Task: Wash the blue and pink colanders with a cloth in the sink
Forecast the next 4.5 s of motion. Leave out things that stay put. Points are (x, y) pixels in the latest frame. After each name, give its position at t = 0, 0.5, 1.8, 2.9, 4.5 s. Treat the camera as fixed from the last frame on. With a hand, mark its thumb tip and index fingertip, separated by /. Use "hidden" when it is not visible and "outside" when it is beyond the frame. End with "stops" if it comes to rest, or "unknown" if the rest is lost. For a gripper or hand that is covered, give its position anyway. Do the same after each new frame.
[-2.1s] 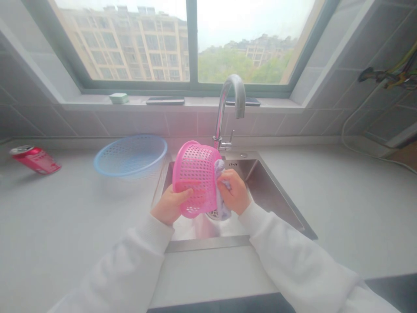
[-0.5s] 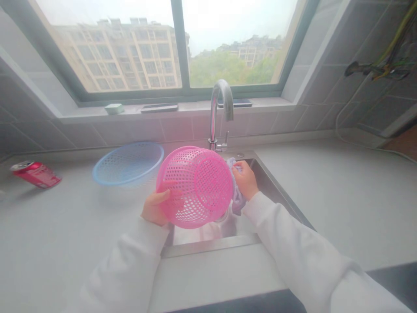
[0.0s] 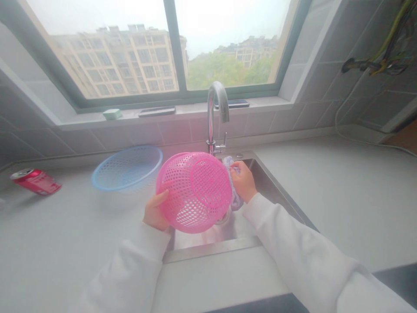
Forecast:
pink plastic colander: (194, 192) (192, 192) (193, 191) (192, 177) (190, 180)
light purple cloth: (233, 184) (220, 189) (225, 195) (229, 201) (235, 203)
left hand: (173, 189)/(173, 183) (183, 191)/(183, 187) (188, 194)/(192, 190) (191, 209)/(204, 204) (141, 177)/(174, 168)
right hand: (230, 168)/(230, 168) (218, 180)/(214, 179) (220, 177)/(220, 177) (229, 165)/(228, 173) (221, 175)/(226, 173)

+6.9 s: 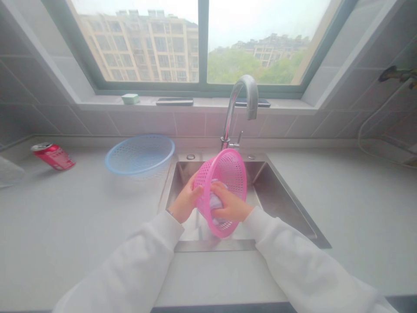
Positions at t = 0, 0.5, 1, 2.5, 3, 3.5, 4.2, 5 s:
pink plastic colander: (222, 192) (222, 193) (220, 186) (224, 192) (225, 187) (228, 193) (232, 190) (228, 188)
light purple cloth: (216, 197) (213, 199) (212, 189) (230, 189) hidden hidden (226, 194) (224, 191)
left hand: (204, 185)/(210, 167) (200, 182)/(212, 170) (193, 176)/(206, 166) (210, 199)/(212, 167) (214, 207)/(209, 169) (213, 196)/(213, 175) (226, 218)/(204, 170) (225, 210)/(204, 170)
right hand: (210, 212)/(199, 190) (210, 219)/(199, 190) (211, 202)/(210, 178) (228, 175)/(219, 173) unknown

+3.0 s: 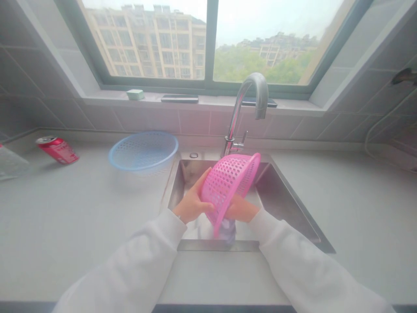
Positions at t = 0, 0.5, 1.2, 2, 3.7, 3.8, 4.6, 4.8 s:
light purple cloth: hidden hidden (230, 194) (228, 192) (229, 184) (221, 193) (224, 180) (211, 203)
left hand: (218, 207)/(213, 168) (217, 196)/(216, 174) (229, 218)/(208, 170) (230, 211)/(208, 169) unknown

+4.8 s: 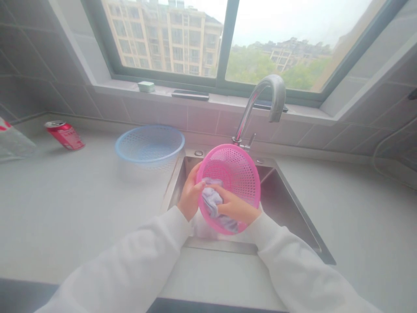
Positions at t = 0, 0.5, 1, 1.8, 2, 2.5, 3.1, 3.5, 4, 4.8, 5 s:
pink plastic colander: (229, 188) (237, 192) (229, 186) (235, 194) (226, 190) (230, 194) (231, 195) (230, 193) (227, 192) (228, 189) (232, 185)
light purple cloth: (214, 203) (235, 184) (219, 207) (235, 189) (221, 216) (221, 214) (221, 214) (227, 195) (216, 208) (221, 209) (233, 197)
left hand: (207, 181)/(205, 164) (226, 200)/(221, 172) (219, 193)/(215, 168) (223, 195)/(219, 171) (213, 185)/(209, 167) (220, 190)/(215, 170) (220, 191)/(216, 170) (221, 191)/(216, 169) (213, 184)/(210, 166) (225, 216)/(219, 166) (225, 219)/(218, 166)
right hand: (212, 209)/(202, 187) (226, 181)/(232, 168) (215, 184)/(206, 178) (230, 179)/(221, 177) (210, 212)/(204, 199) (215, 203)/(210, 194) (214, 203)/(210, 193) (222, 188)/(221, 179) (212, 213)/(203, 203) (217, 191)/(214, 181) (240, 178)/(228, 177)

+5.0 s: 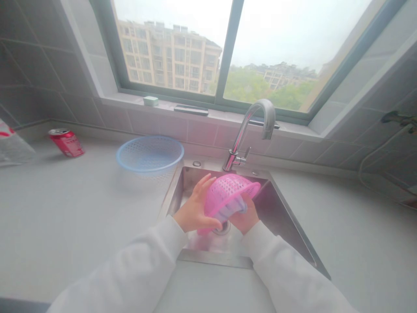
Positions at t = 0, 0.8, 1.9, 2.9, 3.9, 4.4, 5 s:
pink plastic colander: (229, 197) (243, 204) (230, 190) (228, 190) stops
light purple cloth: (230, 209) (225, 199) (209, 200) (213, 206) (213, 215) (218, 200) (220, 201)
left hand: (222, 230)/(215, 178) (221, 206)/(219, 179) (206, 197)/(200, 171) (209, 199)/(205, 175) (210, 199)/(207, 175) (206, 190)/(200, 172) (206, 191)/(201, 173)
right hand: (236, 190)/(225, 188) (226, 192)/(230, 186) (211, 214)/(203, 205) (217, 212)/(208, 200) (209, 207)/(205, 191) (219, 209)/(212, 202) (221, 210)/(214, 207)

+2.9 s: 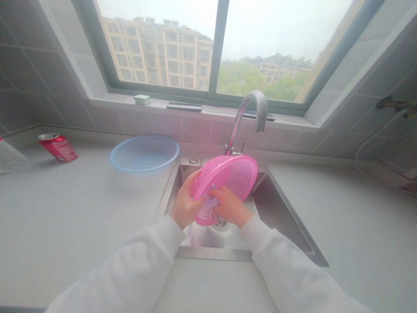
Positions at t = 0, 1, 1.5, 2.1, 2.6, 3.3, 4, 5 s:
pink plastic colander: (224, 185) (224, 184) (221, 183) (223, 185) (223, 190) (241, 187) (237, 194) (233, 192)
light purple cloth: (212, 202) (211, 211) (216, 196) (218, 197) (210, 209) (233, 205) (213, 201) (209, 205)
left hand: (206, 196)/(201, 171) (207, 195)/(203, 171) (202, 187)/(196, 169) (203, 187)/(197, 170) (207, 190)/(202, 172) (223, 208)/(216, 177) (211, 185)/(210, 174) (208, 183)/(206, 172)
right hand: (216, 208)/(206, 196) (207, 203)/(202, 187) (217, 205)/(211, 199) (219, 206)/(213, 203) (212, 211)/(204, 206) (217, 189)/(210, 191) (210, 200)/(207, 190) (211, 205)/(202, 199)

